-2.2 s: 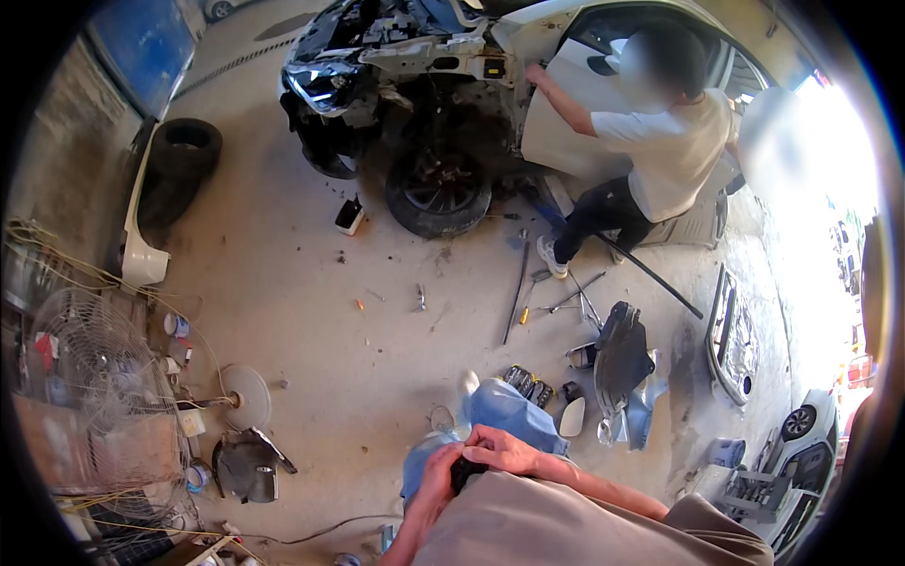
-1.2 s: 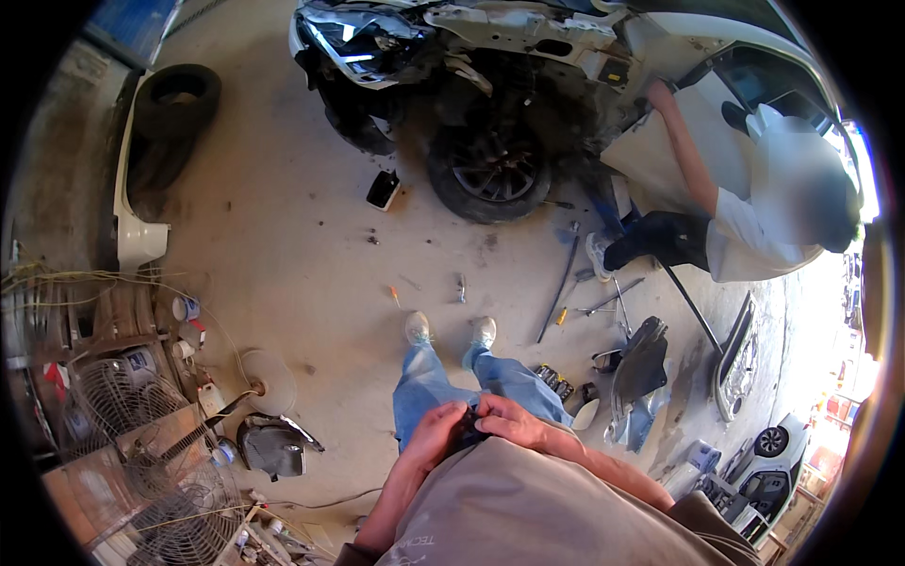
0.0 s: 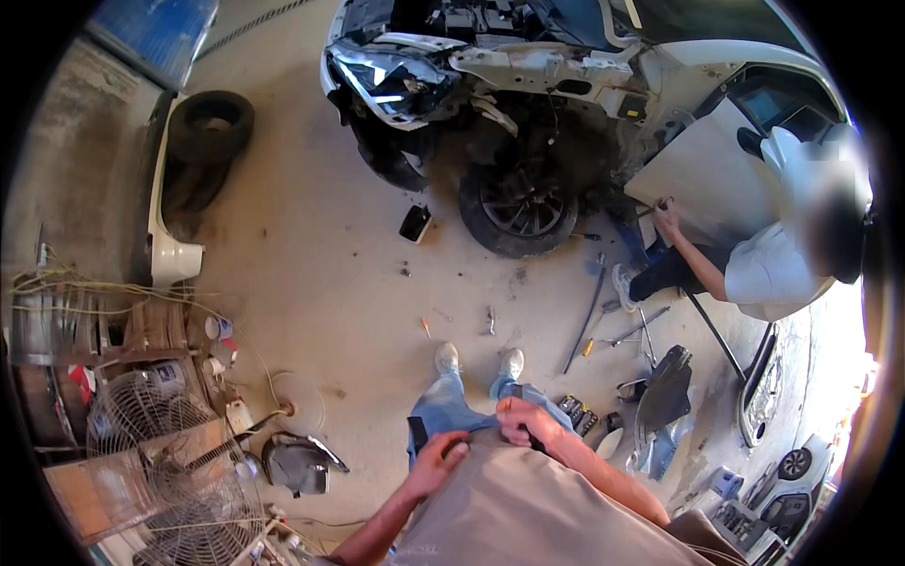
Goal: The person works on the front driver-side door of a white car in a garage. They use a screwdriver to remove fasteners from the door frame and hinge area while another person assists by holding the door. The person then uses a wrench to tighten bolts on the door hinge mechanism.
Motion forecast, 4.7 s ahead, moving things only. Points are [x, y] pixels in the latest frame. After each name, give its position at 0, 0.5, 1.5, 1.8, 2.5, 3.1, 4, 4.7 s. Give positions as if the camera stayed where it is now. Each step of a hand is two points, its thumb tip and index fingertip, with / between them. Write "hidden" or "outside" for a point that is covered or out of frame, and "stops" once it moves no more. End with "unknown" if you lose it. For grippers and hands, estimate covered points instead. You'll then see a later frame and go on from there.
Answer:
metal offset ring wrench: hidden [701, 160] hidden hidden hidden hidden [679, 86] [661, 135]
left hand: [469, 451]/[465, 431] [431, 437]/[433, 425] [553, 395]/[558, 392] [572, 401]/[575, 400] [594, 384]/[587, 370] [555, 270]/[553, 260] [602, 167]/[597, 165] [690, 65]/[700, 64]
right hand: [502, 417]/[503, 414] [530, 413]/[532, 418] [597, 421]/[582, 430] [593, 436]/[586, 428] [599, 418]/[609, 406] [682, 140]/[681, 142] [665, 102]/[660, 95] [648, 139]/[640, 142]

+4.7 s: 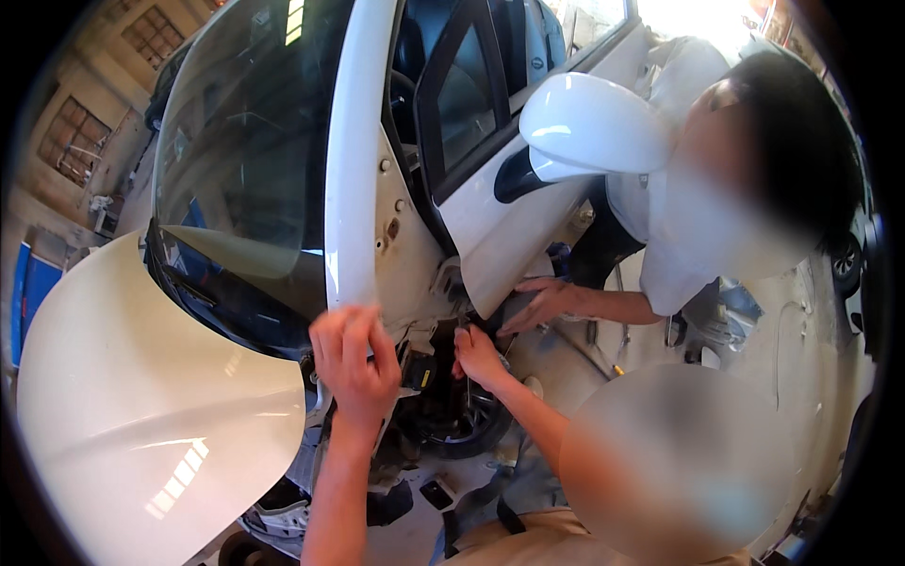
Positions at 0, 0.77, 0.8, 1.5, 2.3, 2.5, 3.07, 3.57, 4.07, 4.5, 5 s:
metal offset ring wrench: [465, 365] [445, 319] [444, 330] [447, 305] [446, 305] hidden hidden hidden [450, 331] [459, 338] [440, 346]
left hand: [371, 322]/[371, 305] [373, 285]/[365, 256] [372, 286]/[364, 258] unknown
right hand: [456, 332]/[456, 344] [437, 309]/[441, 315] [436, 309]/[439, 318] [443, 301]/[454, 290] [448, 310]/[446, 290] [446, 304]/[447, 286] [438, 306]/[449, 292] [442, 305]/[459, 280] [447, 319]/[445, 318] [465, 322]/[462, 331] [442, 314]/[435, 327]

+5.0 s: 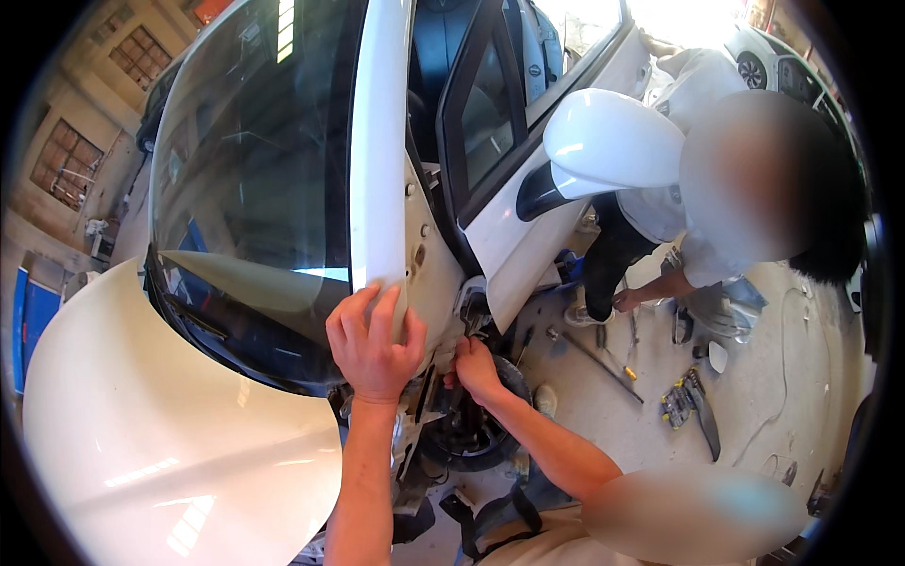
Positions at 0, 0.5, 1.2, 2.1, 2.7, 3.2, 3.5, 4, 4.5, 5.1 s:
metal offset ring wrench: [460, 368] [457, 371] [457, 352] [453, 377] [454, 382] [455, 401] [471, 395] [475, 410] [474, 417] [477, 421]
right hand: [460, 336]/[453, 349] [457, 336]/[448, 350] [460, 320]/[454, 326] [451, 344]/[446, 358] [458, 348]/[451, 358] [457, 369]/[443, 386] [475, 359]/[457, 376] [487, 417]/[484, 423] [484, 425]/[480, 441] [485, 422]/[482, 438]

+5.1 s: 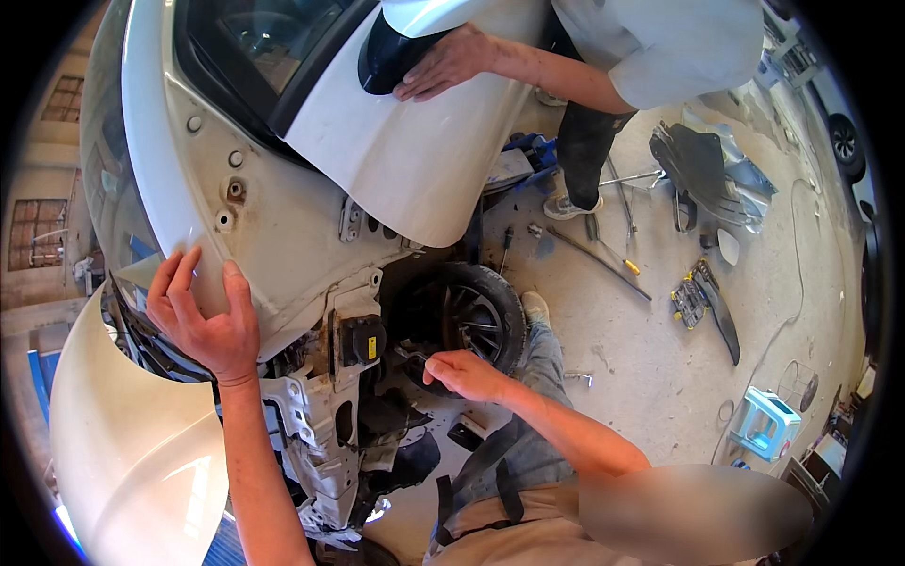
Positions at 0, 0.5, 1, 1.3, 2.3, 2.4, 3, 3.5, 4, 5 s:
metal offset ring wrench: [421, 364] [394, 281] [385, 248] [381, 246] [394, 258] [396, 255] [378, 244] [377, 241] [382, 244] [366, 264]
right hand: [429, 365]/[432, 382] [398, 284]/[402, 297] [379, 247]/[379, 266] [378, 248]/[383, 260] [387, 262]/[393, 278] [390, 260]/[398, 273] [374, 249]/[384, 256] [372, 242]/[383, 238] [377, 246]/[388, 247] [363, 277]/[372, 286]

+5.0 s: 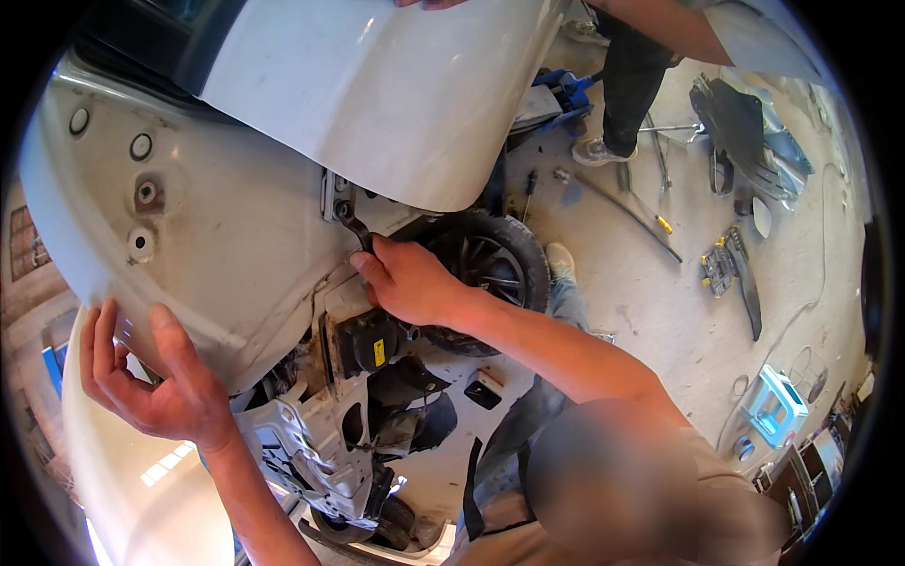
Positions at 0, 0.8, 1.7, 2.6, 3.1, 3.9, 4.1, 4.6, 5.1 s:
metal offset ring wrench: [365, 241] [363, 219] [370, 209] [370, 212] [374, 206] [372, 202] [374, 218] [373, 201] [372, 219]
right hand: [361, 259]/[374, 267] [378, 231]/[381, 218] [373, 217]/[380, 204] [364, 224]/[383, 221] [373, 212]/[386, 194] [369, 206]/[386, 184] [364, 230]/[381, 220] [375, 212]/[387, 196] [361, 228]/[374, 235]

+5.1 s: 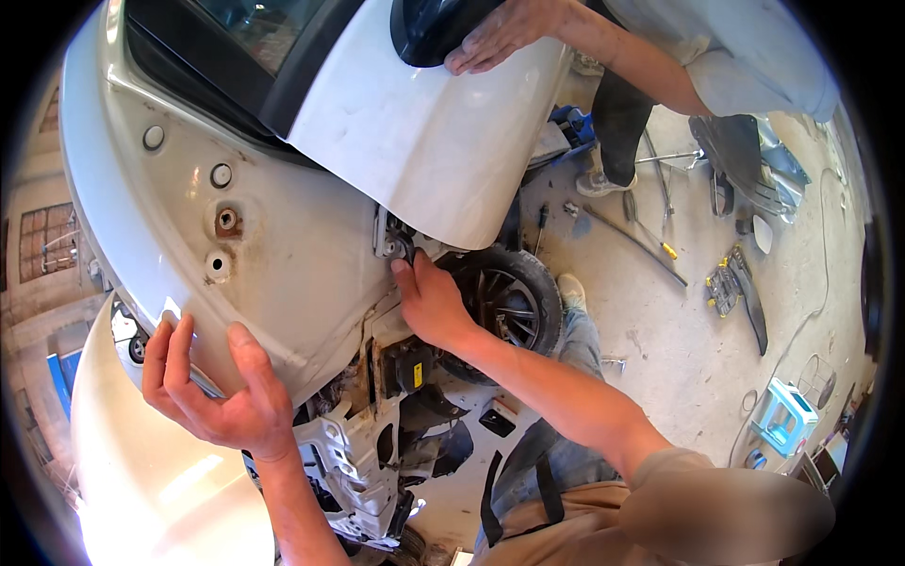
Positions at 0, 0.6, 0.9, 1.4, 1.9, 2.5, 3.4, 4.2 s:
metal offset ring wrench: [409, 255] [408, 238] [409, 249] [414, 238] [424, 253] [426, 231] [422, 235] [415, 256]
left hand: [224, 334]/[183, 317] [225, 336]/[183, 318] [226, 335]/[183, 318] [226, 338]/[183, 321] [234, 334]/[192, 320] stops
right hand: [399, 263]/[409, 269] [412, 253]/[421, 233] [405, 264]/[421, 251] [415, 247]/[425, 231] [412, 265]/[417, 259] [420, 244]/[434, 211] [419, 246]/[427, 227] [407, 260]/[415, 250]

